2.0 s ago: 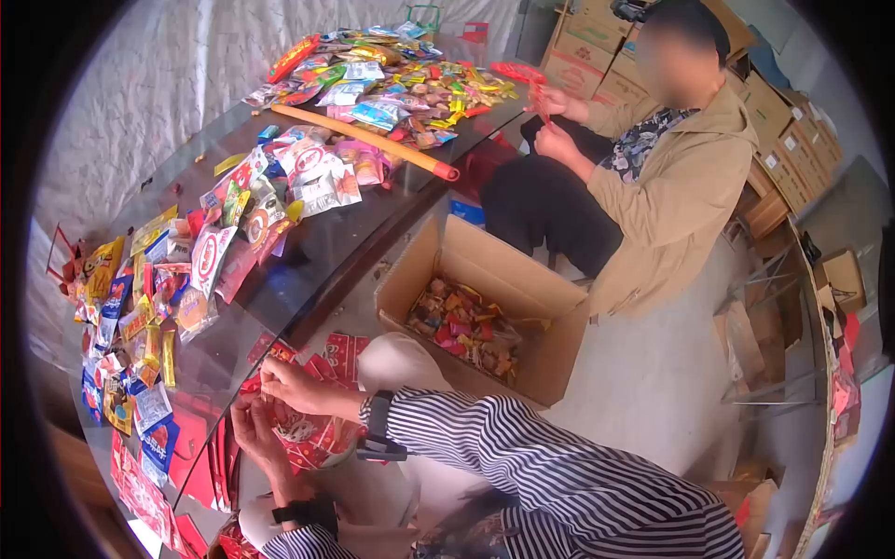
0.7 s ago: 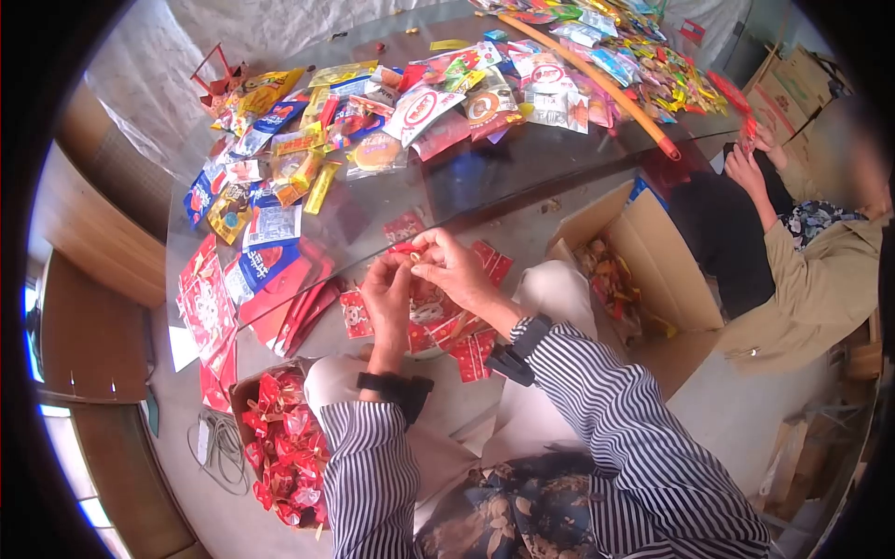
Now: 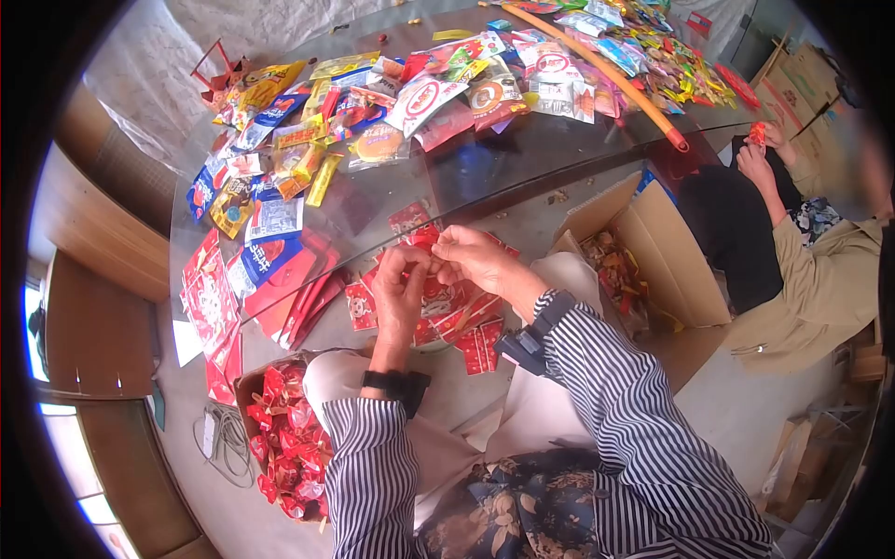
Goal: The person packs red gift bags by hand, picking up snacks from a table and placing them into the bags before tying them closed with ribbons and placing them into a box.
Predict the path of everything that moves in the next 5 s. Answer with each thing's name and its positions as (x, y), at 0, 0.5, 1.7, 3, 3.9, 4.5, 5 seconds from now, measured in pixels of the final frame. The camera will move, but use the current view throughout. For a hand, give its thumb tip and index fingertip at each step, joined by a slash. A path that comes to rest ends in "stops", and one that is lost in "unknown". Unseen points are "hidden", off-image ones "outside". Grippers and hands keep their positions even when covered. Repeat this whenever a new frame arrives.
red printed gift bag: (424, 246) (425, 253) (416, 261) (423, 270) (428, 271) (421, 271) (419, 275)
gold ribbon tie: (424, 255) (429, 260) (435, 225) (436, 265) (428, 275) (427, 278) (426, 286)
left hand: (426, 263)/(425, 261) (423, 269)/(424, 259) (408, 256)/(416, 264) (397, 265)/(404, 267) (413, 272)/(415, 275) (409, 276)/(412, 281) (401, 278)/(407, 283)
right hand: (433, 247)/(436, 249) (434, 262)/(441, 256) (424, 265)/(432, 260) (445, 263)/(439, 275) (442, 261)/(433, 284) (434, 291)/(442, 294) (451, 295)/(454, 288)

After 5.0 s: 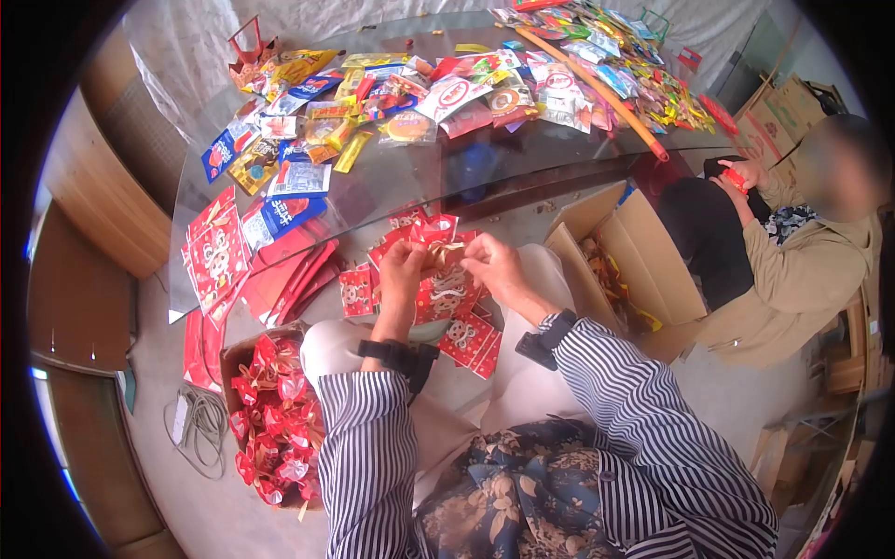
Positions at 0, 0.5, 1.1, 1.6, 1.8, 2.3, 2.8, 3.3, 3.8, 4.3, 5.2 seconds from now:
right hand: (463, 264)/(466, 258) (451, 250)/(452, 246) (455, 247)/(456, 248) (452, 245)/(453, 246) (452, 253)/(453, 254) (455, 249)/(457, 250) (453, 250)/(459, 254) (454, 257)/(462, 266) (459, 264)/(465, 272) stops

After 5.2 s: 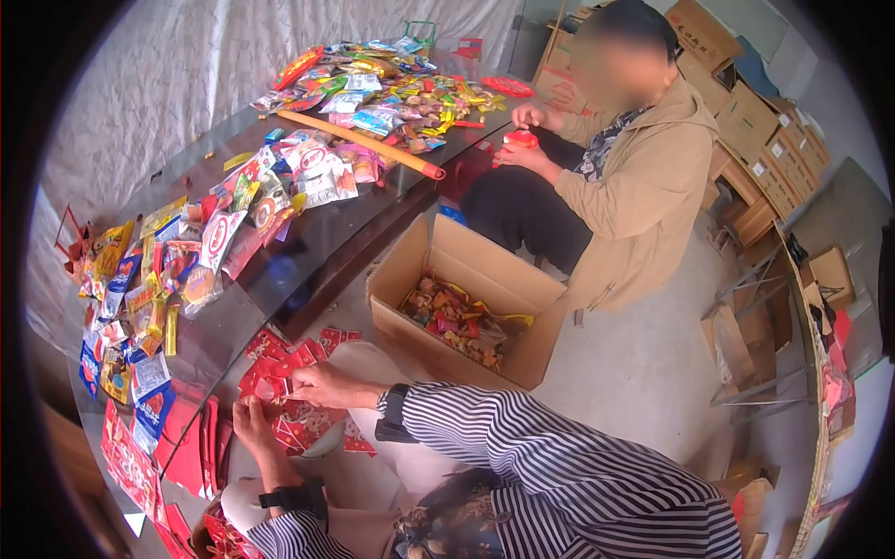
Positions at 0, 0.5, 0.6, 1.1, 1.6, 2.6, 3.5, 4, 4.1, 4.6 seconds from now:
red printed gift bag: (273, 390) (274, 393) (275, 392) (276, 391) (276, 387) (275, 390) (271, 397) (280, 411) (282, 407) (287, 418)
left hand: (249, 396)/(254, 400) (257, 400)/(260, 405) (258, 400)/(261, 404) (259, 401)/(262, 405) (258, 397)/(264, 402) (257, 398)/(262, 403) (258, 400)/(263, 406) (277, 412)/(270, 417) (272, 414)/(265, 415) (282, 430)/(276, 430)
right hand: (294, 394)/(305, 396) (295, 381)/(299, 384) (300, 363)/(303, 368) (303, 359)/(308, 365) (305, 358)/(310, 362) (306, 360)/(309, 364) (280, 356)/(287, 360) (292, 401)/(284, 388) (295, 398)/(290, 383) (292, 394)/(291, 386)

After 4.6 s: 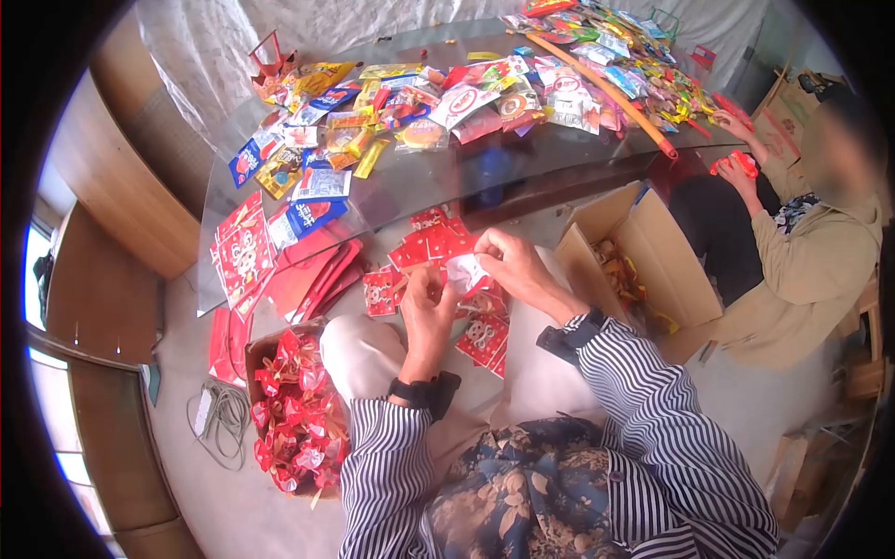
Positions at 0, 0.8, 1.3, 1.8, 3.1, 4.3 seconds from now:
red printed gift bag: (461, 277) (387, 320) (204, 403) (236, 357) (253, 363) (260, 354)
gold ribbon tie: (406, 285) (374, 360) (201, 427) hidden hidden (258, 370)
left hand: (448, 284)/(442, 282) (395, 329)/(358, 313) (199, 400)/(189, 397) (234, 359)/(217, 351) (253, 369)/(254, 369) (378, 272)/(382, 258)
right hand: (482, 258)/(483, 251) (463, 246)/(451, 252) (446, 259)/(442, 264) (457, 269)/(454, 276) (456, 282)/(455, 289) (496, 247)/(499, 245)

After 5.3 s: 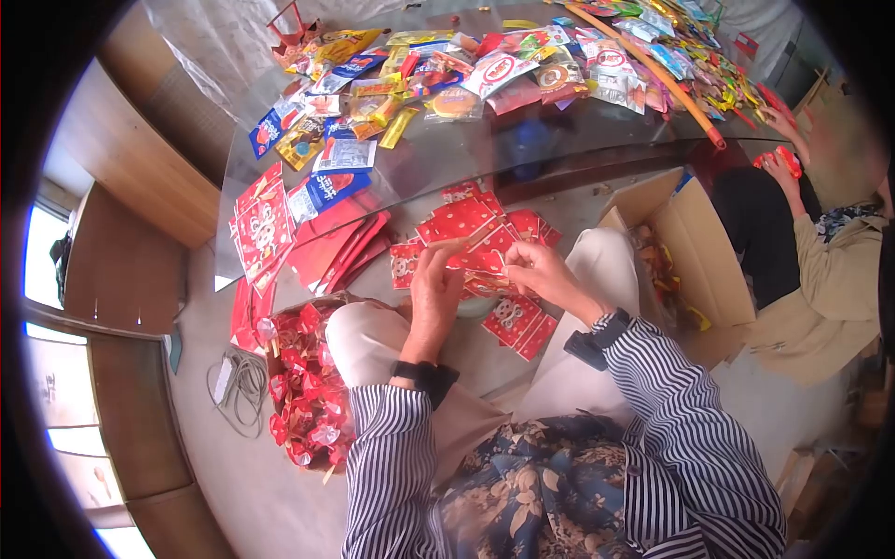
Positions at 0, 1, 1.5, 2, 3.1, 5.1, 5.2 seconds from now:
red printed gift bag: (478, 274) (482, 272) (488, 286) (473, 275) (442, 251) (422, 259) (421, 260)
left hand: (461, 276)/(463, 252) (471, 308)/(476, 299) (484, 328)/(489, 318) (480, 342)/(491, 328) (438, 263)/(433, 261) (411, 275)/(405, 272) (414, 273)/(406, 270)
right hand: (504, 270)/(510, 271) (514, 253)/(515, 251) (508, 281)/(502, 275) (490, 284)/(486, 283) (542, 241)/(535, 245) outside outside

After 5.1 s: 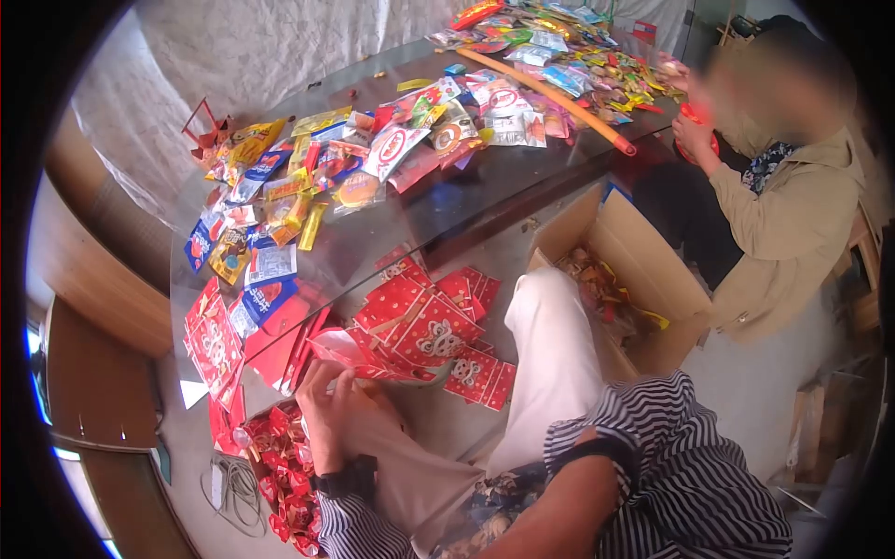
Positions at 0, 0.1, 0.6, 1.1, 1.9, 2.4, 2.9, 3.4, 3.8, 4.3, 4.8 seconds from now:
red printed gift bag: (361, 354) (359, 355) (352, 363) (341, 368) (348, 348) (344, 347) (348, 344) (347, 351) (349, 359) (349, 355) (347, 351)
white snack packet with red oval logo: (393, 150) (393, 150) (393, 150) (393, 150) (393, 150) (391, 153) (383, 226) (353, 323) (353, 324) (350, 318) (345, 321)
left hand: (349, 376)/(344, 374) (351, 374)/(345, 373) (341, 380)/(337, 380) (341, 381)/(336, 379) (356, 363)/(348, 357) (351, 361)/(346, 352) (363, 363)/(357, 355) stops
right hand: outside outside outside (442, 409)/(418, 405) (399, 201)/(398, 185) (392, 156)/(389, 156) (416, 228)/(417, 234) (395, 332)/(397, 327) (392, 328)/(398, 321) (383, 314)/(392, 306) (373, 313)/(382, 304)

